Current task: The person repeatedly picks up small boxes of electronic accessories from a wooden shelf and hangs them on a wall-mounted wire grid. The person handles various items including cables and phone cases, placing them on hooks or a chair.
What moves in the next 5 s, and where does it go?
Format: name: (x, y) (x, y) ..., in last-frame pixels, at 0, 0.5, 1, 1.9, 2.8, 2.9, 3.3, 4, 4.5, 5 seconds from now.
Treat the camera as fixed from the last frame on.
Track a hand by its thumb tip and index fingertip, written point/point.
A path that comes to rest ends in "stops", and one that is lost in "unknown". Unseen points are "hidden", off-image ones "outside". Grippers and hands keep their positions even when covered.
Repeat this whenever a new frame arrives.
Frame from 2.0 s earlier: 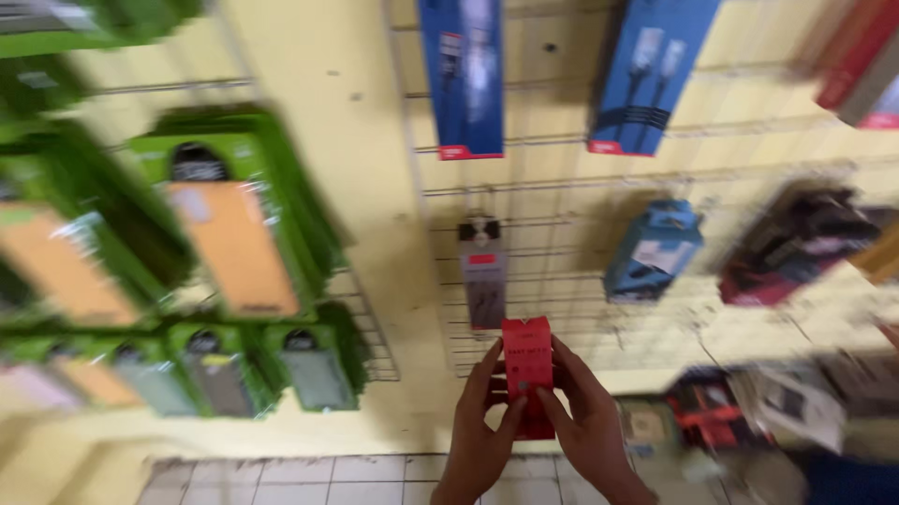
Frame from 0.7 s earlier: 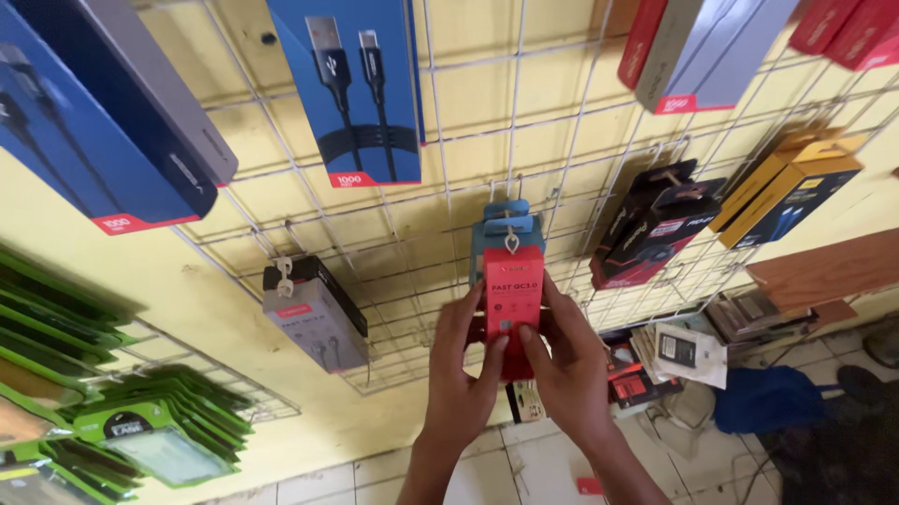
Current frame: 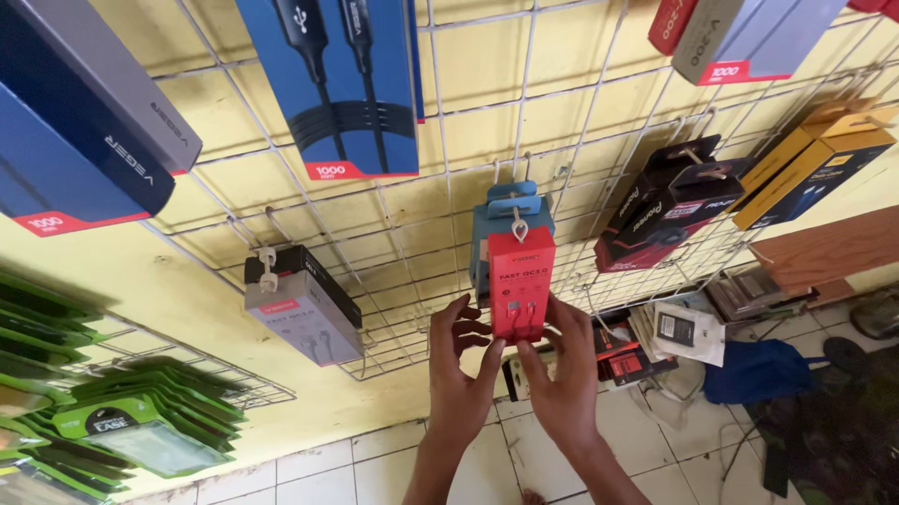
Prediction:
red cable box: (520, 286) (528, 290) (533, 348) stops
black and red Pioneer earphone box: (628, 362) (628, 362) (628, 362) (628, 362) (677, 397) (690, 433) (712, 496) hidden hidden hidden
left hand: (500, 342)/(468, 298) (506, 359)/(473, 311) (543, 462)/(543, 450) (709, 501)/(704, 492) (660, 448)/(630, 417) (687, 483)/(659, 443) (679, 502)/(664, 441) unknown
right hand: (524, 344)/(548, 292) (524, 354)/(554, 299) (640, 449)/(648, 408) outside (680, 418)/(699, 406) (683, 456)/(707, 441) (704, 500)/(733, 468) unknown

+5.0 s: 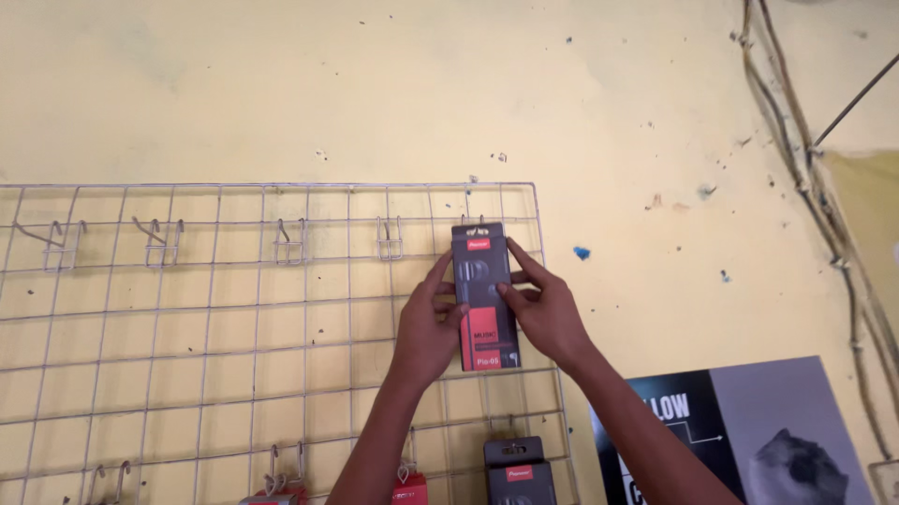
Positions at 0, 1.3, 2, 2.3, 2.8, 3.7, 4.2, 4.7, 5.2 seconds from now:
black and red Pioneer earphone box: (485, 297) (485, 284) (486, 301) (491, 307) (622, 405) stops
left hand: (467, 308)/(450, 249) (468, 295)/(452, 235) (465, 312)/(454, 257) (469, 322)/(452, 266) outside/(467, 449) outside unknown
right hand: (500, 288)/(508, 235) (506, 273)/(513, 228) (501, 292)/(511, 253) (502, 296)/(510, 263) (579, 473)/(565, 448) outside outside outside outside/(681, 488)

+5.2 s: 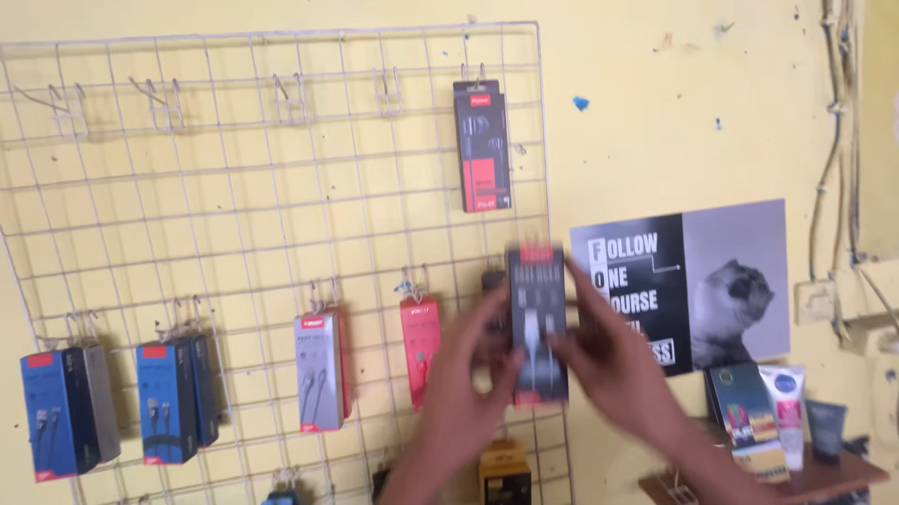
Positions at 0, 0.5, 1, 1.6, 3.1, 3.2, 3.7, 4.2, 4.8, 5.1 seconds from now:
black Fast QC3.0 cable box: (538, 323) (486, 137) (480, 129) (479, 123) hidden hidden hidden hidden (515, 109) (515, 109)
black Fast QC3.0 cable box: hidden hidden hidden hidden hidden hidden outside outside (530, 369) (451, 177)
left hand: (518, 360)/(500, 294) (474, 160)/(461, 102) (467, 147)/(462, 99) (466, 173)/(454, 114) outside outside outside outside (515, 413)/(479, 319) (432, 208)/(409, 125)
right hand: (553, 347)/(571, 263) (499, 145)/(511, 90) (493, 130)/(499, 90) (496, 157)/(507, 125) outside outside outside outside (552, 373)/(564, 289) (466, 170)/(475, 106)

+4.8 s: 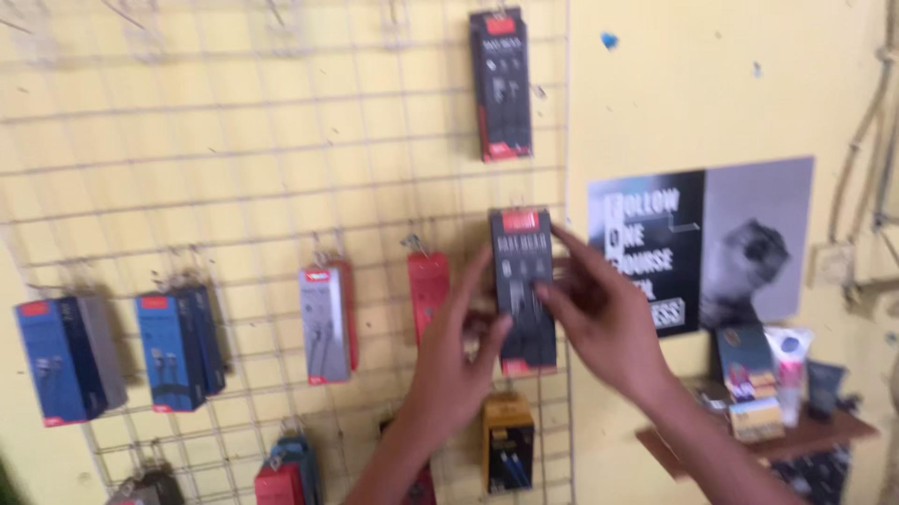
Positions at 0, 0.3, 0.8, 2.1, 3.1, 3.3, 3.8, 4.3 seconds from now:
black Fast QC3.0 cable box: (524, 290) (459, 123) (442, 84) hidden hidden hidden hidden hidden
left hand: (510, 324)/(482, 249) (442, 152)/(421, 73) (425, 101)/(410, 35) (402, 302)/(391, 290) outside outside outside outside
right hand: (542, 293)/(555, 225) (473, 117)/(482, 54) (456, 73)/(466, 30) unknown

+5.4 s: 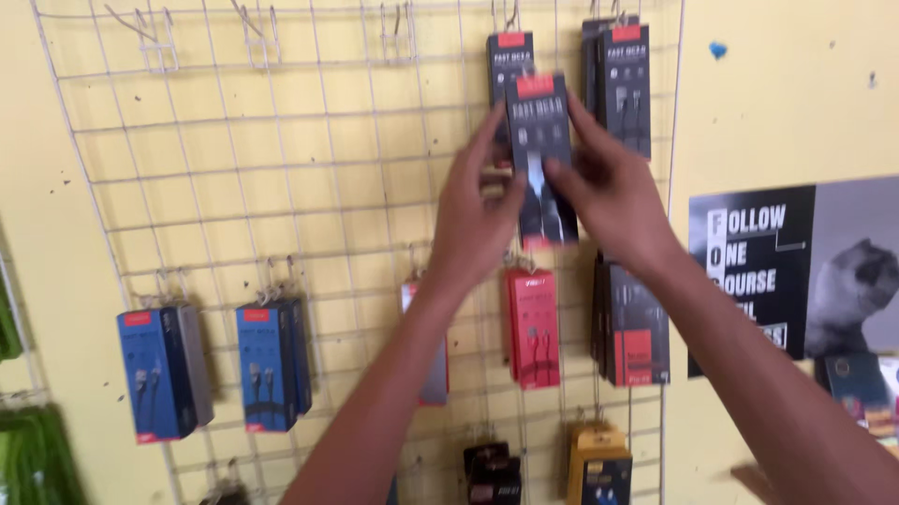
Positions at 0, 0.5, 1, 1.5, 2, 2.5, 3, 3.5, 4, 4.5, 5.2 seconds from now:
black Fast QC3.0 cable box: (542, 160) (517, 96) hidden hidden hidden hidden hidden hidden hidden hidden hidden
left hand: (521, 184)/(498, 110) (499, 103)/(483, 48) (500, 401)/(482, 388) outside outside outside outside outside outside outside outside
right hand: (549, 172)/(572, 97) (525, 94)/(541, 50) (570, 455)/(563, 420) outside outside outside outside outside outside outside outside

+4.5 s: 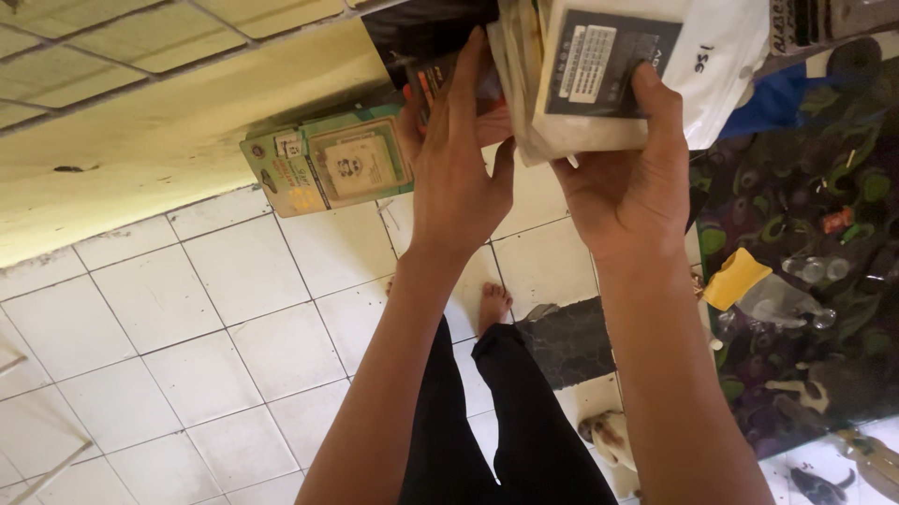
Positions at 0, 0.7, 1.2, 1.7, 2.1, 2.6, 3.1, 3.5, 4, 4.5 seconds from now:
stack of white battery packets: (639, 73) (616, 94) (626, 173) (531, 288) outside outside outside outside outside outside
left hand: (508, 142)/(475, 44) (507, 145)/(461, 43) (497, 154)/(461, 71) (323, 371)/(374, 276) outside outside outside outside outside outside
right hand: (657, 79)/(620, 54) (641, 82)/(605, 56) (654, 184)/(627, 150) (534, 339)/(530, 283) outside outside outside outside outside outside

